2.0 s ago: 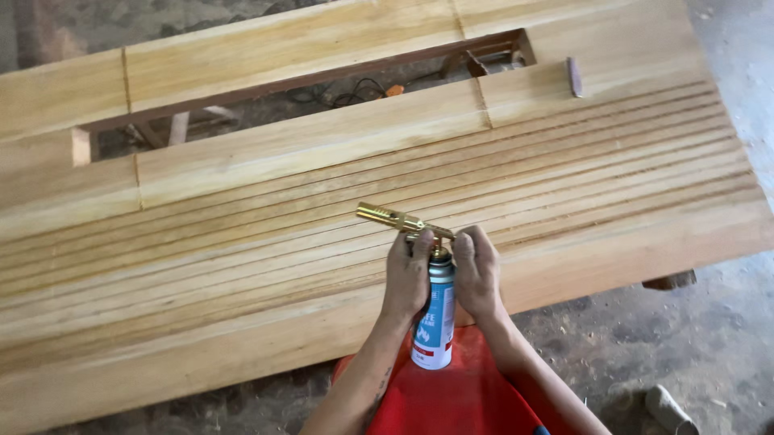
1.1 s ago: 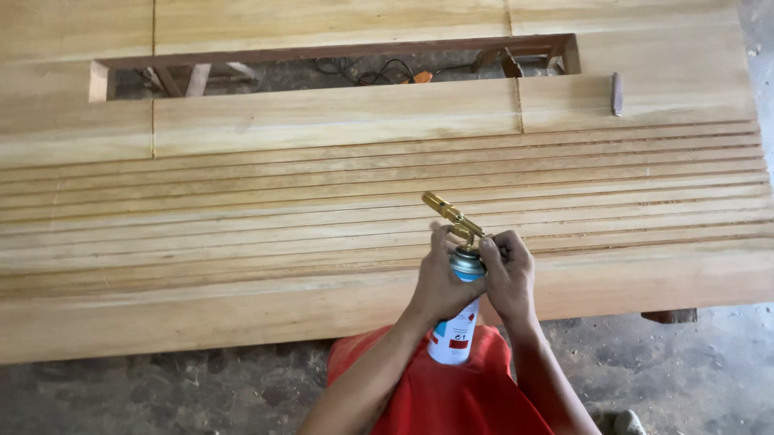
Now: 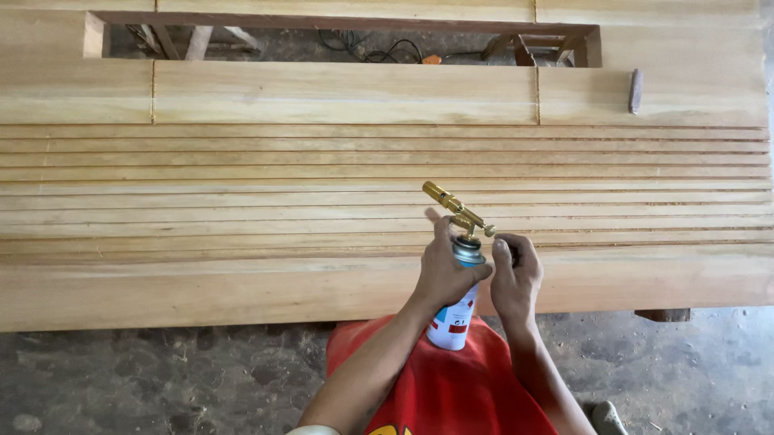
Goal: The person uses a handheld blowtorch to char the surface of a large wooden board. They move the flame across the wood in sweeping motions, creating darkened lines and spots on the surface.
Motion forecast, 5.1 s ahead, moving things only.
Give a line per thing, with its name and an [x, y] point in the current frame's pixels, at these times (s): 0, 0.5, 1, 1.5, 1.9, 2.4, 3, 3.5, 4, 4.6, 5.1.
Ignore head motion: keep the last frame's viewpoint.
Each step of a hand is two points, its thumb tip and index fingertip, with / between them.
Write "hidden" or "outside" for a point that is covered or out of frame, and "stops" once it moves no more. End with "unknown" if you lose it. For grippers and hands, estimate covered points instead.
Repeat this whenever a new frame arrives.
brass blowtorch with blue and white gas canister: [466, 257] [462, 254] [467, 256] [469, 257] [465, 257] [460, 257] [455, 262] [459, 271] [460, 275] [455, 265] [456, 265]
left hand: [488, 267]/[456, 217] [484, 262]/[449, 214] [487, 261]/[451, 212] [486, 265]/[457, 211] [482, 267]/[456, 215] [478, 270]/[451, 218] [471, 275]/[435, 216] [474, 286]/[424, 217] [476, 298]/[431, 250] [470, 287]/[445, 250] [471, 291]/[447, 256]
right hand: [500, 242]/[498, 239] [485, 233]/[492, 228] [491, 238]/[500, 225] [492, 239]/[505, 229] [489, 239]/[501, 230] [469, 247]/[465, 222] [450, 252]/[442, 221] [457, 262]/[444, 233] [463, 262]/[455, 228] [487, 242]/[499, 231] [489, 236]/[495, 234]

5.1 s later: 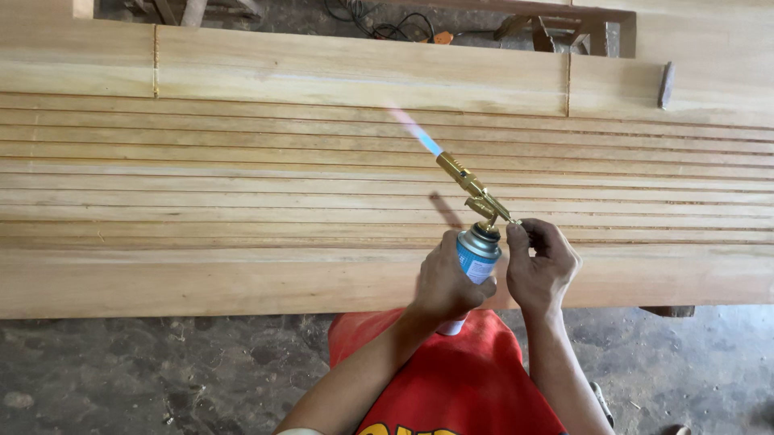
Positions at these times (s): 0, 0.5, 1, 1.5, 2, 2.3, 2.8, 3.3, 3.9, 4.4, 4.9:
brass blowtorch with blue and white gas canister: [476, 254] [479, 255] [480, 258] [478, 257] [477, 256] [478, 256] [478, 255] [494, 252] [499, 266] [491, 261] [472, 250]
left hand: [491, 281]/[466, 243] [492, 281]/[468, 243] [490, 282]/[469, 248] [489, 279]/[467, 248] [489, 282]/[465, 249] [488, 279]/[466, 246] [485, 278]/[467, 247] [504, 278]/[493, 221] [499, 289]/[490, 233] [498, 285]/[480, 229] [503, 258]/[455, 194]
right hand: [515, 225]/[521, 223] [518, 222]/[519, 232] [523, 220]/[519, 240] [513, 226]/[519, 232] [508, 229]/[521, 225] [510, 228]/[521, 225] [525, 220]/[514, 247] [495, 251]/[498, 216] [500, 259]/[506, 212] [489, 251]/[495, 204] [492, 251]/[478, 213]

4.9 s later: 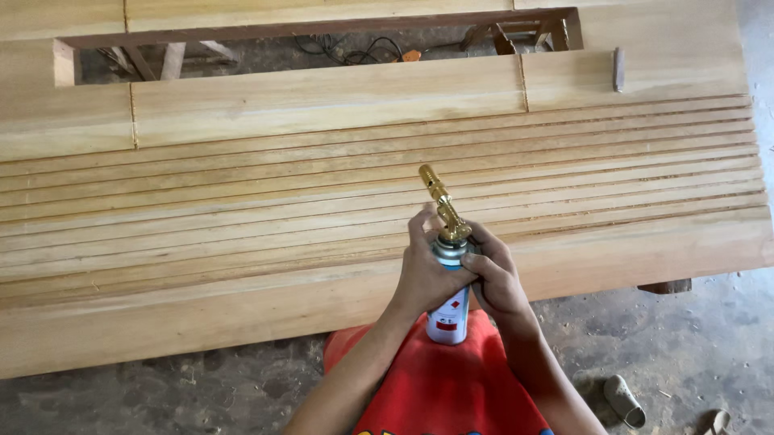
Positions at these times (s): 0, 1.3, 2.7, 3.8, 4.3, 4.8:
brass blowtorch with blue and white gas canister: [450, 259] [460, 246] [454, 247] [451, 248] [442, 250] [453, 252]
left hand: [479, 263]/[428, 207] [479, 242]/[450, 202] [475, 240]/[437, 203] [478, 242]/[447, 210] [460, 238]/[434, 212] [474, 237]/[440, 209]
right hand: [468, 258]/[452, 223] [484, 234]/[501, 226] [475, 234]/[488, 220] [484, 238]/[481, 227] [479, 240]/[462, 232] [485, 237]/[464, 215]

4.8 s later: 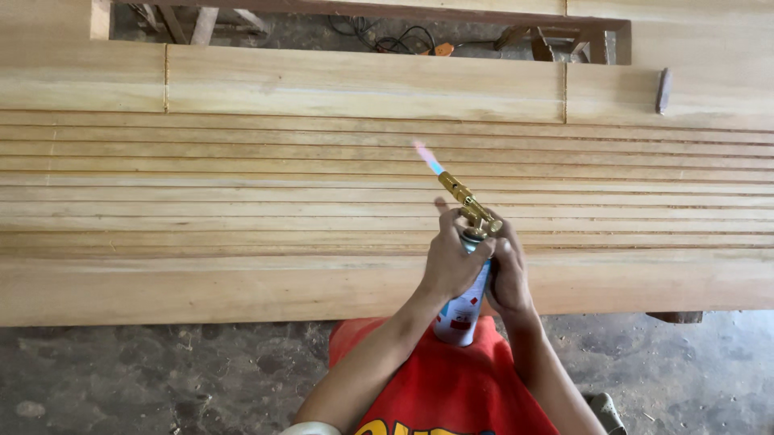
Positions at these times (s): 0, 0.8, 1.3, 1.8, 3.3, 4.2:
brass blowtorch with blue and white gas canister: [470, 251] [473, 253] [474, 254] [474, 255] [454, 263] [536, 212]
left hand: [494, 239]/[461, 207] [496, 248]/[451, 208] [498, 247]/[450, 210] [498, 248]/[452, 211] [452, 244]/[447, 226] [474, 239]/[473, 232]
right hand: [505, 241]/[485, 216] [495, 234]/[507, 221] [496, 234]/[508, 223] [497, 234]/[509, 223] [447, 245]/[437, 236] [542, 179]/[520, 181]

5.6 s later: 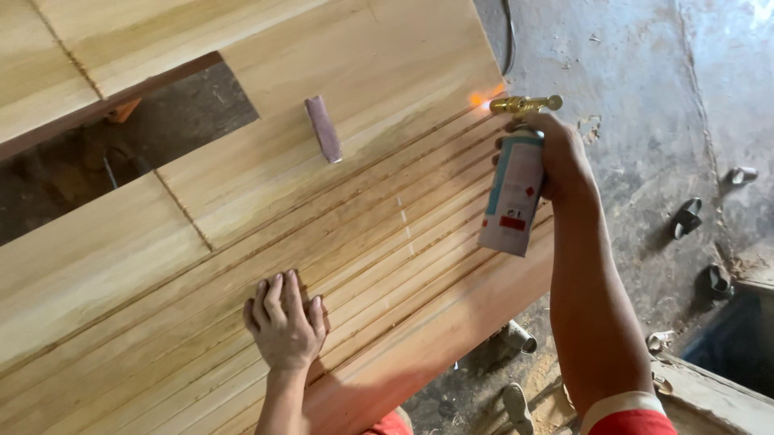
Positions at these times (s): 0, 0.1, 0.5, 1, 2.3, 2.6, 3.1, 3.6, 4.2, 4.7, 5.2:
brass blowtorch with blue and white gas canister: [520, 160] [531, 150] [538, 158] [450, 229] outside outside outside outside outside outside outside
left hand: [316, 295]/[291, 272] [319, 294]/[293, 272] [319, 294]/[293, 270] [251, 339]/[219, 316] outside outside outside outside outside outside outside
right hand: [530, 117]/[513, 127] [541, 105]/[522, 112] [555, 113]/[532, 120] [455, 181]/[431, 192] [45, 395]/[48, 411] outside outside outside outside outside outside

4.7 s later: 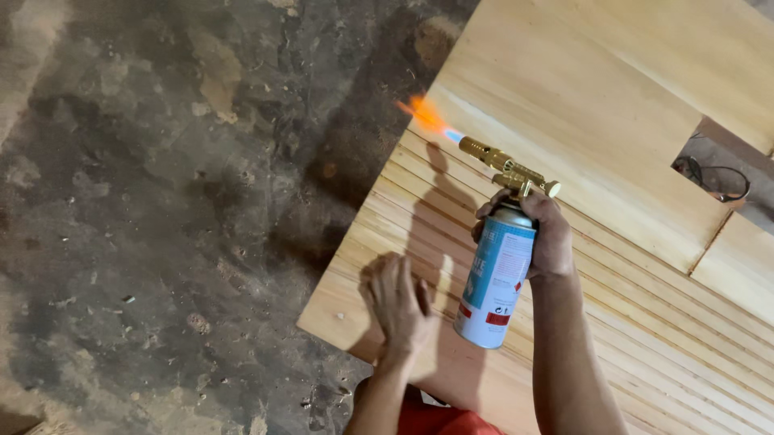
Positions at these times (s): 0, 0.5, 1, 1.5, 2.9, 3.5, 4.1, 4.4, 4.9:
brass blowtorch with blue and white gas canister: [504, 243] [545, 297] [574, 319] [567, 328] [547, 315] [490, 225] [540, 256] [597, 291] [635, 340]
left hand: [423, 279]/[406, 258] [569, 355]/[540, 274] [580, 373]/[562, 316] [579, 380]/[558, 324] [566, 373]/[534, 314] [434, 261]/[410, 232] [427, 254]/[402, 229] [420, 247]/[396, 221] [652, 386]/[643, 320]
right hand: [528, 199]/[497, 204] [568, 268]/[547, 255] [627, 310]/[640, 299] [618, 306]/[623, 302] [543, 299]/[531, 288] [488, 187]/[481, 193] [536, 221]/[532, 215] [598, 253]/[589, 250] [644, 321]/[632, 301]

